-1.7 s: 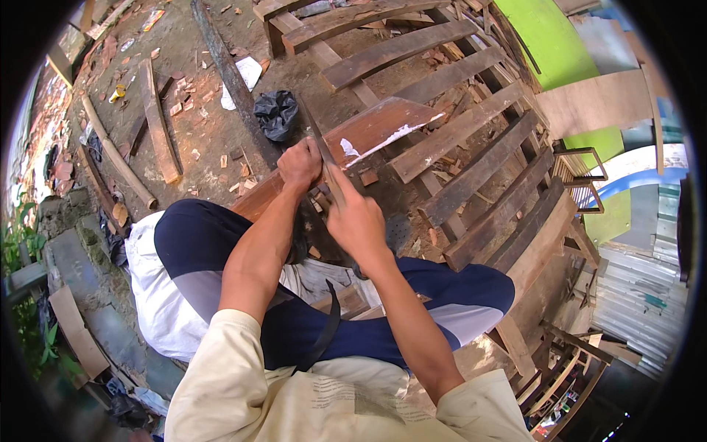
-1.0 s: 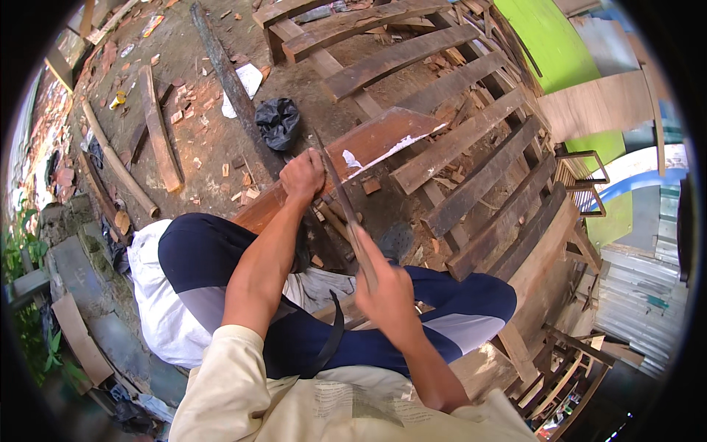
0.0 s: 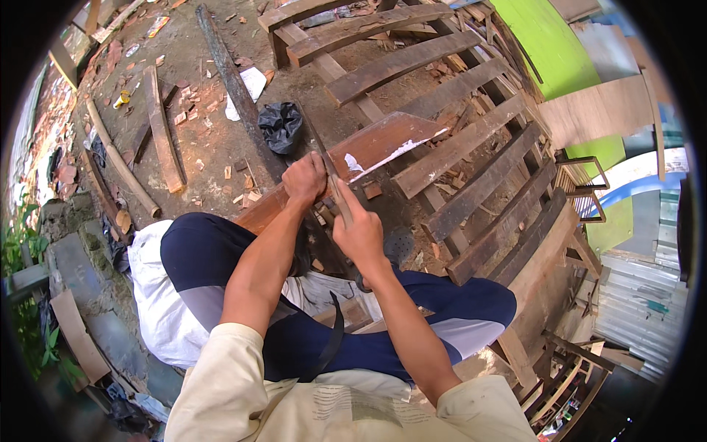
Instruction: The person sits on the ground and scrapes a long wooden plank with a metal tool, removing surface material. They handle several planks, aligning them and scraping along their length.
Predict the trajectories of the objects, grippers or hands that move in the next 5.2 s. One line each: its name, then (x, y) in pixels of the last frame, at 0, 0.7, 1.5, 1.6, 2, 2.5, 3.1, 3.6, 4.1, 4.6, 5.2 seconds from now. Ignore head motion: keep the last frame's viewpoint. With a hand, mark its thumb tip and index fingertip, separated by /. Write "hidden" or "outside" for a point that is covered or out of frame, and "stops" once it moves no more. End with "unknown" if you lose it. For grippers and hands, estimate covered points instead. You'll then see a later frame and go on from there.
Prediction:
hand saw with wooden handle: (328, 168) (347, 217) (325, 162) (336, 195) (328, 183) (337, 202) (339, 210) (328, 168) (328, 162) (329, 167) (340, 208)
right hand: (346, 230)/(345, 192) (366, 299)/(367, 254) (343, 222)/(338, 184) (353, 258)/(348, 215) (346, 243)/(340, 201) (358, 268)/(353, 220) (349, 265)/(349, 217) (345, 218)/(341, 180) (343, 229)/(338, 189) (348, 227)/(341, 190) (358, 270)/(355, 230)

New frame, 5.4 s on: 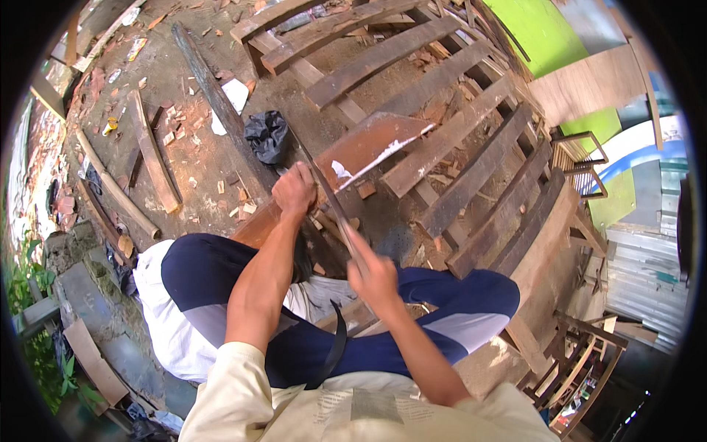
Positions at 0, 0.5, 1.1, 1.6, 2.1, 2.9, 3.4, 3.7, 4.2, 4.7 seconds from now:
hand saw with wooden handle: (334, 207) (334, 195) (338, 196) (336, 202) (325, 187) (326, 193) (339, 196) stops
left hand: (304, 162)/(303, 175) (307, 162)/(306, 176) (310, 163)/(310, 177) (314, 167)/(313, 180) (314, 162)/(313, 174) (308, 166)/(307, 177) (327, 192)/(309, 178) (329, 196)/(308, 182) (331, 198)/(308, 185) (331, 202)/(305, 177)
right hand: (354, 256)/(349, 220) (361, 252)/(358, 220) (354, 235)/(347, 200) (351, 238)/(344, 201) (339, 226)/(336, 189) (344, 243)/(341, 204) (354, 233)/(350, 200) (354, 234)/(349, 199) (350, 237)/(348, 198) (348, 240)/(345, 201)

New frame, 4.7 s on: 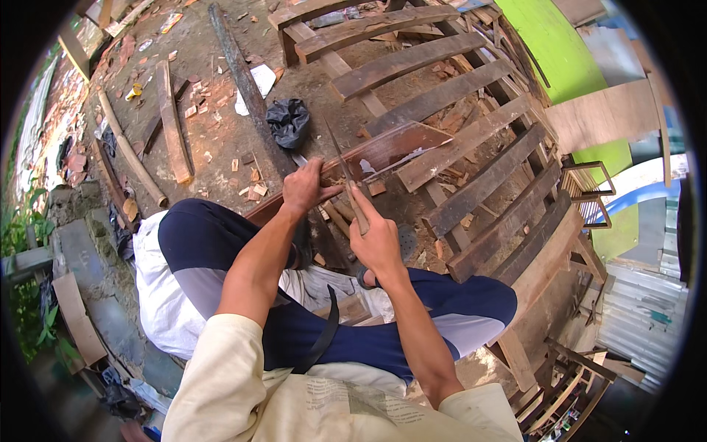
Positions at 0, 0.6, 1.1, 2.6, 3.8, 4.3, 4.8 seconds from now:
hand saw with wooden handle: (348, 179) (350, 180) (346, 178) (355, 196) (367, 237) (346, 170) (376, 242)
left hand: (342, 191)/(320, 164) (340, 198)/(331, 169) (339, 225)/(343, 200) (327, 194)/(319, 163) (324, 204)/(313, 165) (324, 198)/(313, 163) (328, 199)/(317, 164)
right hand: (355, 226)/(357, 187) (365, 225)/(363, 192) (364, 224)/(360, 191) (362, 248)/(366, 207) (369, 309)/(382, 261) (351, 216)/(355, 180) (388, 314)/(393, 271)

